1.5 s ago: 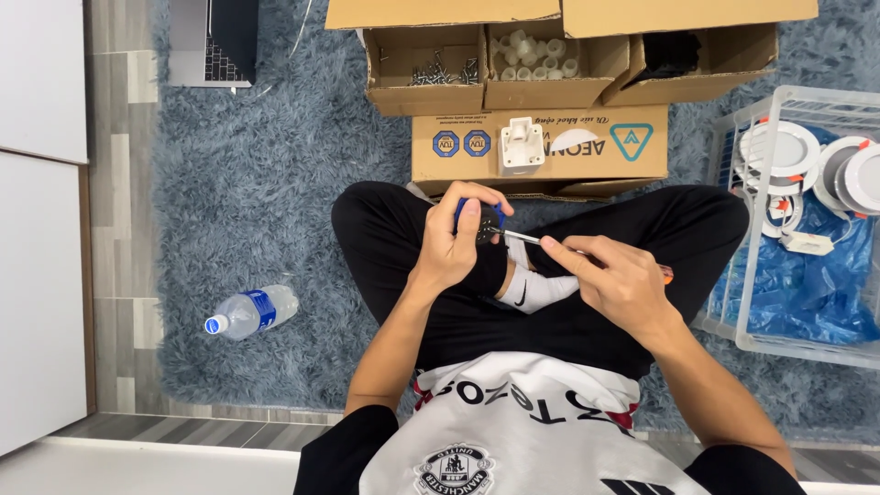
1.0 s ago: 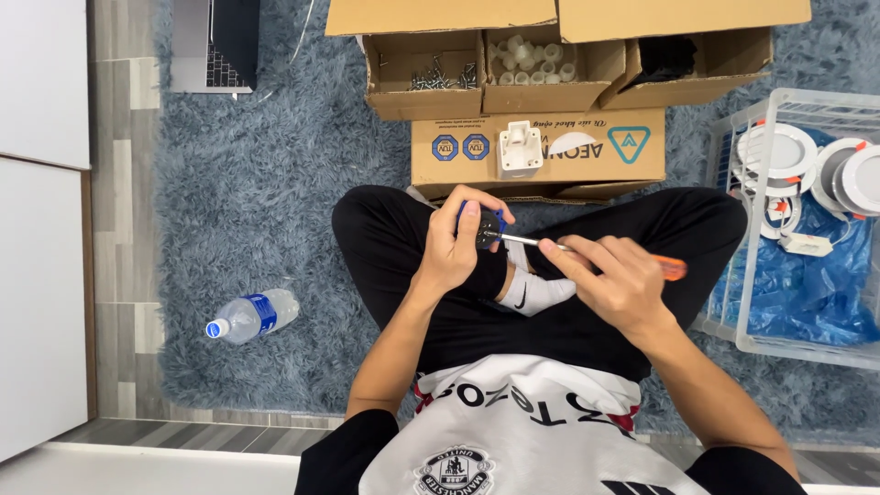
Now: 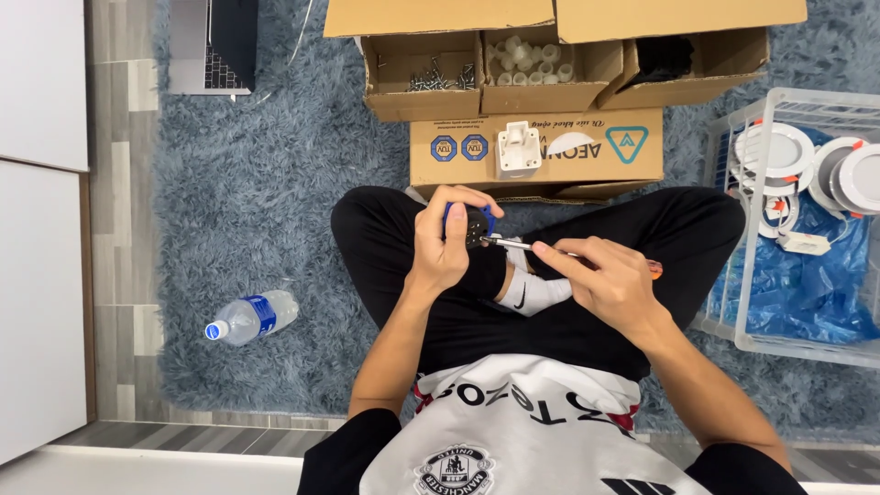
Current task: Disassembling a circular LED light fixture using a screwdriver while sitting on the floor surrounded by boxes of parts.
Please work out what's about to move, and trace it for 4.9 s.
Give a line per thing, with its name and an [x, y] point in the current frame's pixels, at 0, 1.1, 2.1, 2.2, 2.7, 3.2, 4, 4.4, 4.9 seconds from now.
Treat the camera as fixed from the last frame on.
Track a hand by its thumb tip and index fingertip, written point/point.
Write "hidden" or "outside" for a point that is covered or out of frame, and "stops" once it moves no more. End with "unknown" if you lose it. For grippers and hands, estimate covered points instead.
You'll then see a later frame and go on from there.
orange-handled screwdriver: [575, 256] [573, 257] [627, 135] stops
blue and black socket: [474, 226] [478, 220] [482, 206] [491, 209] [517, 219] [517, 237] [525, 251] [533, 250] [536, 249]
left hand: [458, 200]/[484, 207] [469, 197]/[489, 205] [503, 229]/[479, 180] [505, 228]/[486, 190] [494, 210]/[525, 188] [487, 207]/[533, 218] [496, 223]/[525, 230] [519, 259]/[539, 231] [554, 282]/[540, 210]
right hand: [565, 248]/[539, 247] [560, 250]/[529, 242] [606, 135]/[581, 137] [611, 143]/[586, 136] [511, 244]/[532, 203] [551, 231]/[541, 222] [522, 277]/[542, 237] [537, 283]/[560, 243] [562, 258]/[566, 231]

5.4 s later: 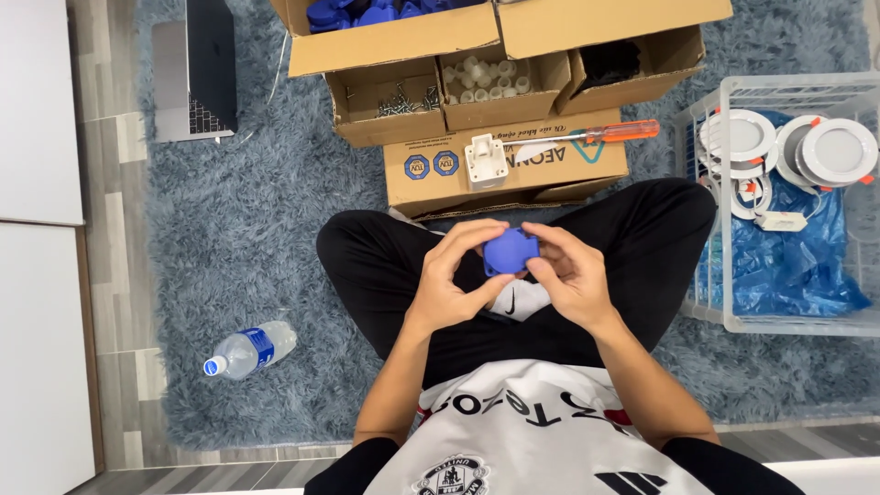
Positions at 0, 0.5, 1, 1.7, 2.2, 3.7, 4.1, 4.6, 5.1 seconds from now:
blue and black socket: [510, 252] [506, 252] [507, 249] [499, 243] [390, 168] hidden hidden hidden hidden
round LED fixture with orange clips: [737, 136] [737, 136] [737, 136] [737, 136] [737, 136] [737, 136] [737, 136] [759, 123] [574, 235]
left hand: [514, 276]/[504, 229] [503, 266]/[500, 226] [495, 263]/[492, 216] [492, 248]/[500, 215] [436, 174]/[390, 145] [382, 7]/outside [480, 206]/[477, 196] [531, 299]/[528, 297] [516, 292]/[507, 221]
right hand: [532, 257]/[528, 226] [520, 267]/[527, 233] [530, 258]/[527, 243] [514, 259]/[514, 257] [579, 228]/[582, 219] [672, 224]/[670, 218] [752, 149]/[769, 147] [773, 134]/[786, 134] [606, 262]/[610, 280]

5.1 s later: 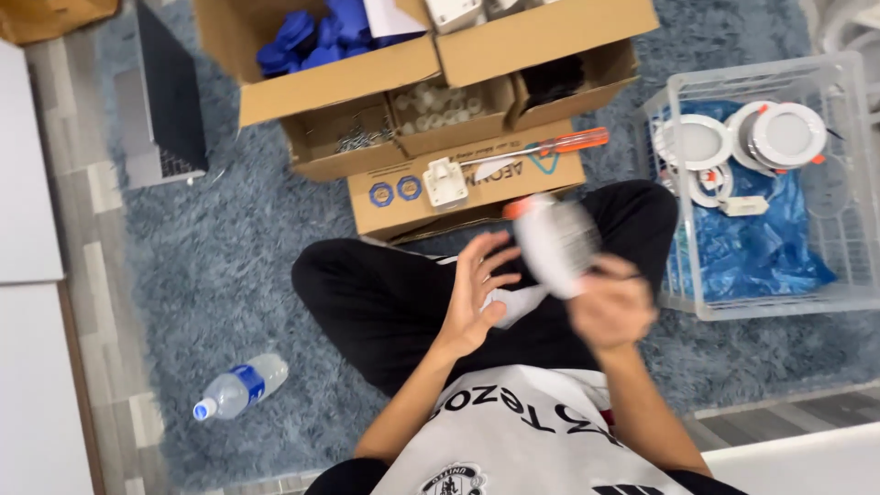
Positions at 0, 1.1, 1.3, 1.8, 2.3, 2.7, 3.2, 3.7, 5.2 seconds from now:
white plastic junction box: [444, 183] [444, 175] [449, 186] [479, 211] [468, 240] [457, 232] [449, 232] [464, 238] hidden
round LED fixture with orange clips: [554, 243] [395, 242] [389, 225] [408, 196] stops
left hand: [503, 307]/[489, 236] [354, 251]/[373, 219] [354, 236]/[355, 215] [408, 246]/[353, 210] [461, 273]/[446, 208] [475, 248]/[428, 198] [455, 260]/[439, 212] [475, 259]/[440, 215] [400, 261]/[393, 246]
right hand: [588, 265]/[594, 283] [425, 194]/[443, 151] [444, 203]/[452, 153] [473, 233]/[499, 173] [474, 268]/[478, 221] [490, 257]/[481, 210] [462, 256]/[469, 219] [463, 273]/[469, 195] unknown

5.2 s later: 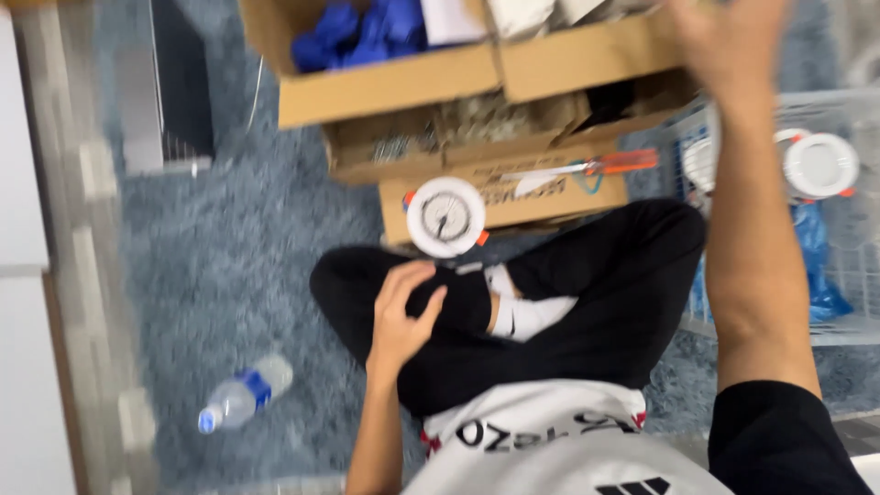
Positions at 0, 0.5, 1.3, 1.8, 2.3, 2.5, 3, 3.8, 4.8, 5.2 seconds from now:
orange-handled screwdriver: [577, 168] [577, 168] [577, 168] [577, 168] [577, 168] [577, 168] [577, 168] [577, 168] [591, 178] [629, 225]
round LED fixture with orange clips: [445, 216] [447, 219] [486, 254] [503, 264] [493, 266] [494, 269] [482, 266] [421, 256] [456, 269] [467, 265]
round white light cover: hidden hidden hidden hidden hidden hidden [527, 276] [484, 215] [466, 217] [466, 217]
left hand: [440, 290]/[433, 273] [465, 244]/[456, 206] [486, 282]/[490, 231] [507, 297]/[501, 238] [484, 279]/[493, 244] [483, 269]/[497, 245] [467, 261]/[487, 232] [379, 243]/[427, 230] [422, 259]/[463, 234] [435, 257]/[474, 231]

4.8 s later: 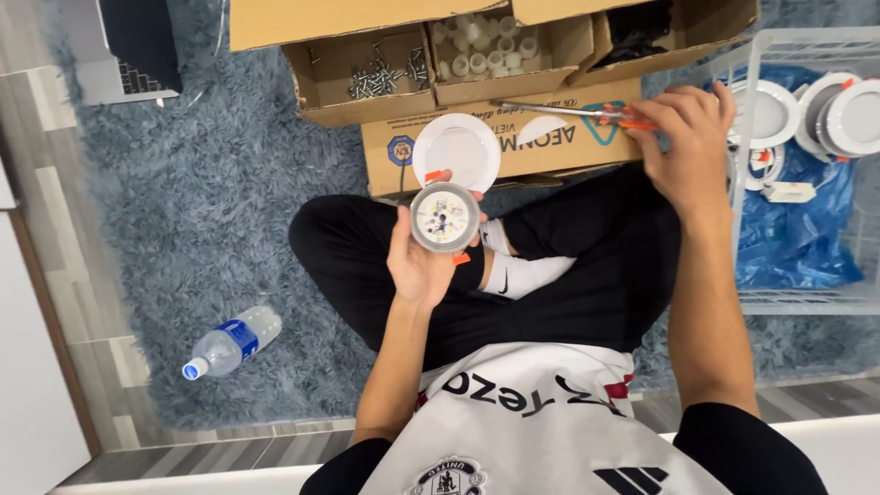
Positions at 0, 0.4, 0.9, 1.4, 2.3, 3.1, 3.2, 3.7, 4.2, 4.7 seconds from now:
orange-handled screwdriver: [605, 115] [645, 173] [639, 234] [634, 242] [631, 245] [642, 291] [651, 302] [658, 287] [641, 292] [612, 303]
round LED fixture with orange clips: [444, 217] [456, 213] [477, 222] [478, 225] [488, 230] [498, 239] [503, 243] [483, 232] stops
left hand: [404, 206]/[453, 178] [418, 204]/[465, 175] [440, 219]/[480, 182] [443, 225]/[481, 184] [459, 226]/[495, 193] [468, 238]/[506, 201] [473, 240]/[512, 203] [446, 219]/[499, 194] [456, 227]/[502, 196] [457, 232]/[490, 195]
right hand: [630, 123]/[636, 106] [688, 184]/[734, 172] [720, 262]/[785, 242] [710, 272]/[787, 254] [678, 284]/[791, 246] [678, 350]/[688, 305] [685, 359]/[705, 320] [723, 326]/[826, 346] [691, 328]/[753, 326] [633, 369]/[656, 305]

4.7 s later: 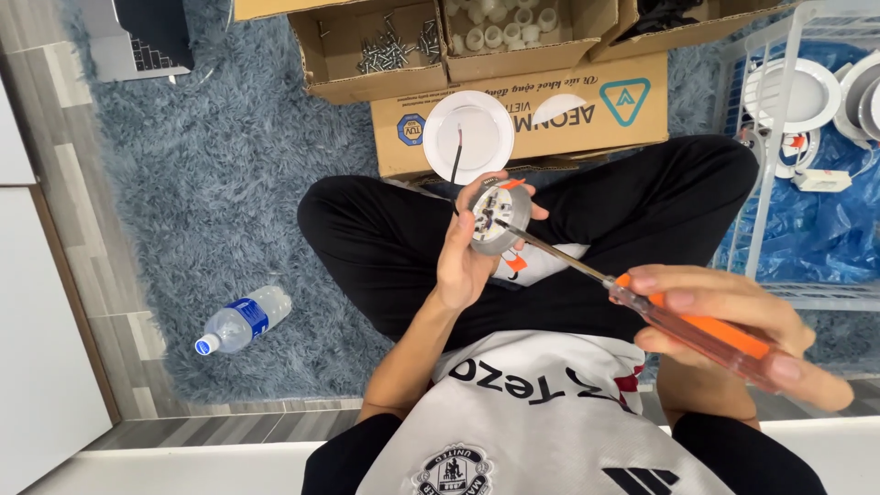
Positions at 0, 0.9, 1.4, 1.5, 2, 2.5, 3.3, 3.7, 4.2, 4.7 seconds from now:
orange-handled screwdriver: [630, 293] [657, 281] [633, 296] [630, 304] [664, 333] [641, 294] [654, 295] [770, 286] [603, 262] [626, 231]
round LED fixture with orange clips: [498, 216] [497, 220] [502, 219] [503, 219] [485, 215] [489, 222] [494, 225] [502, 225] [525, 235] [535, 217]
left hand: [468, 214]/[504, 176] [460, 222]/[499, 180] [469, 219]/[509, 179] [472, 218]/[510, 179] [453, 209]/[493, 178] [451, 214]/[499, 184] [458, 218]/[504, 186] [478, 237]/[487, 181] [508, 253]/[506, 192] [524, 242]/[481, 219]
right hand: [649, 363]/[679, 296] [726, 326]/outside [745, 362]/[684, 321] [773, 390]/[667, 331] [707, 395]/[735, 363] [691, 358]/[715, 316] [733, 355]/[725, 314] [752, 276]/[769, 260] [551, 252]/[573, 218] [566, 227]/[595, 216]

